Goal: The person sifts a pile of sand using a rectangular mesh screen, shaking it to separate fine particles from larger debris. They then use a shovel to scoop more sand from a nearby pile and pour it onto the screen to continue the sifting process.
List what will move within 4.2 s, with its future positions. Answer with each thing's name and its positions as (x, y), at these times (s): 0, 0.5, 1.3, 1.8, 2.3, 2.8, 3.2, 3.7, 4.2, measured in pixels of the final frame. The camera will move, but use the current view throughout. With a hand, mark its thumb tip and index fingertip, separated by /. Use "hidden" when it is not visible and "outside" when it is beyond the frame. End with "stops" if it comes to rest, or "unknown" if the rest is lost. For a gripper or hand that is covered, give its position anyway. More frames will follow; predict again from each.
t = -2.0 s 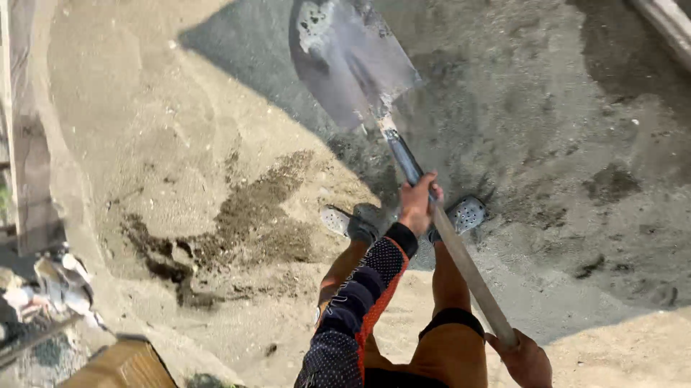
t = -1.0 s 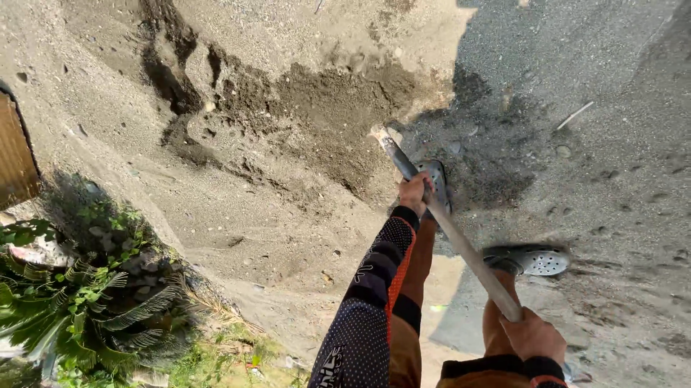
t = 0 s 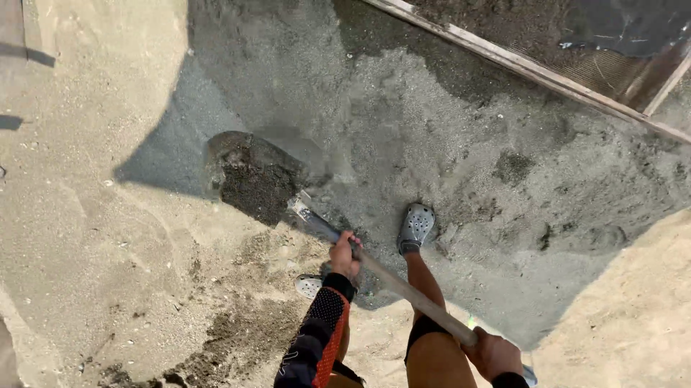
metal shovel with wooden handle: (333, 235) (355, 69) (311, 60) (335, 258) (287, 285) (226, 320) stops
left hand: (352, 231)/(351, 236) (418, 57)/(411, 63) (372, 41)/(342, 34) (341, 255)/(339, 255) outside outside/(391, 383) outside/(545, 383) outside outside
right hand: (460, 343)/(475, 343) (443, 255)/(453, 257) (426, 251)/(433, 253) (457, 332)/(466, 328) unknown

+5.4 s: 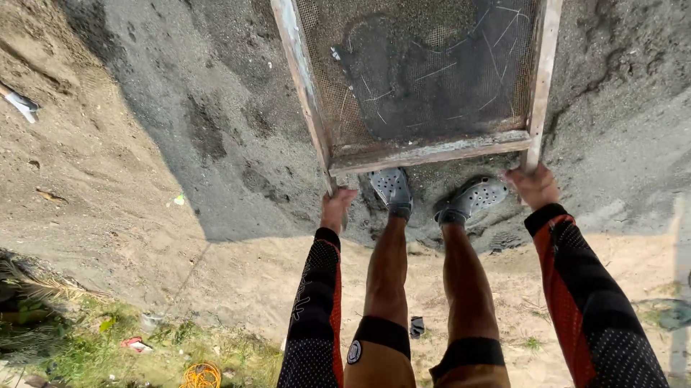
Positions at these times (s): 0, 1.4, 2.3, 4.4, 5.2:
left hand: (351, 195)/(354, 195) (342, 338)/(341, 353) (343, 323)/(352, 316) (351, 320)/(354, 310) (288, 343)/(299, 353)
right hand: (502, 182)/(512, 183) outside outside outside outside

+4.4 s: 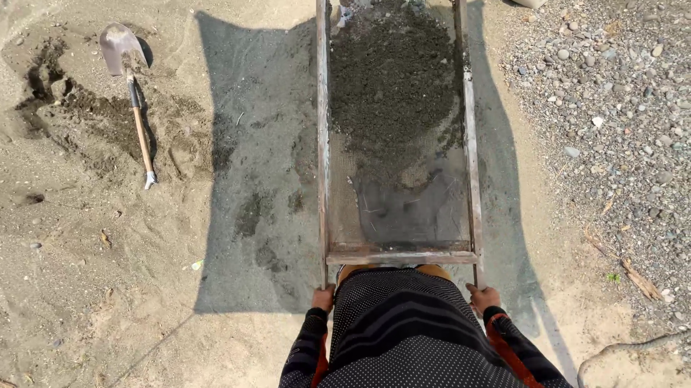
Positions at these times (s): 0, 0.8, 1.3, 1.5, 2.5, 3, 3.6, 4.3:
wood-framed mesh sifting screen: (397, 116) (391, 62) (397, 100) (394, 52) (394, 75) (393, 96) (396, 75) (396, 121)
left hand: (328, 298)/(332, 290) (326, 210)/(328, 219) (331, 254)/(336, 263) (327, 194)/(327, 202) (333, 224)/(332, 231) (332, 251)/(330, 258) (330, 216)/(329, 227) (333, 302)/(336, 295)
right hand: (467, 286)/(470, 300) (466, 210)/(470, 223) (466, 261)/(469, 272) (472, 192)/(475, 203) (471, 224)/(475, 236) (467, 252)/(470, 264) (473, 218)/(477, 228) (464, 293)/(472, 305)

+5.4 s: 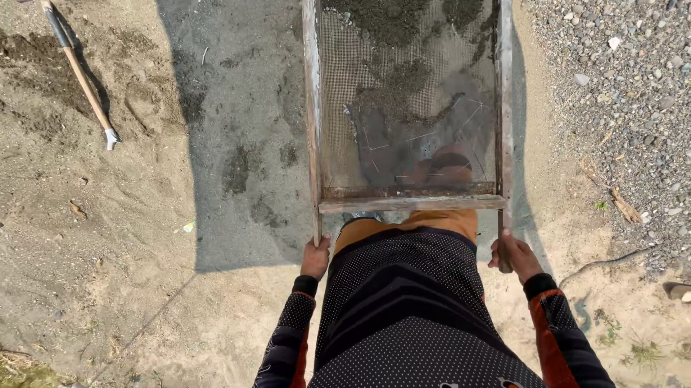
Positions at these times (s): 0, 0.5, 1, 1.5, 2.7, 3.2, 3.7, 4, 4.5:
wood-framed mesh sifting screen: (408, 70) (389, 47) (391, 19) (397, 19) (400, 31) (402, 28) (401, 34) stops
left hand: (325, 236)/(328, 247) (305, 206)/(306, 218) (313, 180)/(315, 193) (326, 194)/(321, 206) (331, 191)/(331, 205) (333, 189)/(333, 202) (334, 190)/(332, 203) (334, 195)/(334, 208) (331, 195)/(332, 206)
right hand: (505, 227)/(492, 250) (497, 198)/(483, 220) (495, 173)/(486, 194) (406, 57)/(419, 19) (394, 31)/(404, 5) (373, 80)/(365, 47) (391, 21)/outside (386, 35)/(399, 2) (384, 48)/(391, 17)

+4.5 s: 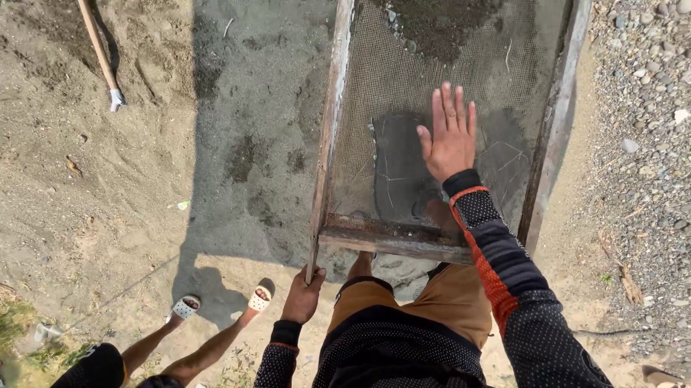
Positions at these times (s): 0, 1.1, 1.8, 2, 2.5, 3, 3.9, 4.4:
wood-framed mesh sifting screen: (445, 97) (446, 75) (458, 45) (443, 78) (439, 85) (392, 55) (373, 91) (359, 96)
left hand: (325, 262)/(324, 272) (326, 263)/(326, 258) (332, 226)/(333, 235) (335, 253)/(335, 260) (338, 270)/(339, 280) (309, 255)/(310, 265) (311, 279)/(311, 292) (306, 286)/(307, 288)
right hand: (420, 119)/(438, 84) (483, 273)/(486, 291) (520, 238)/(521, 249) (497, 273)/(498, 283) (494, 284)/(496, 299) (470, 259)/(471, 272) (462, 276)/(466, 286) (453, 277)/(460, 292)

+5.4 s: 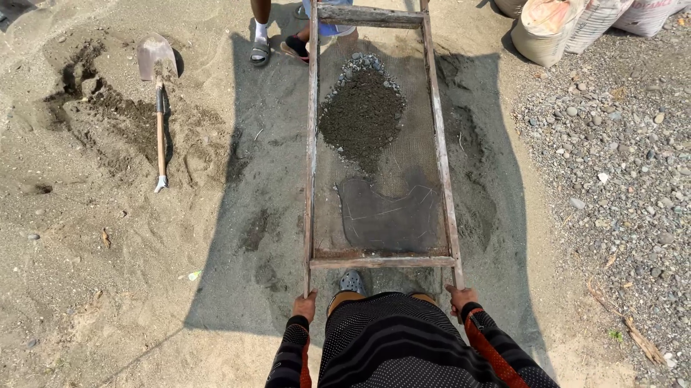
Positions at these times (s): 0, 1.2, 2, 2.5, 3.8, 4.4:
wood-framed mesh sifting screen: (378, 135) (404, 139) (407, 148) (415, 114) (406, 143) (409, 142)
left hand: (317, 289)/(314, 299) (319, 306)/(323, 295) (329, 309)/(331, 299) (338, 243)/(337, 256) (331, 282)/(332, 287) (335, 282)/(337, 289)
right hand: (446, 285)/(452, 296) (459, 305)/(462, 320) (470, 309)/(471, 321) (482, 253)/(483, 264) (468, 286)/(471, 301) (470, 288)/(472, 301)

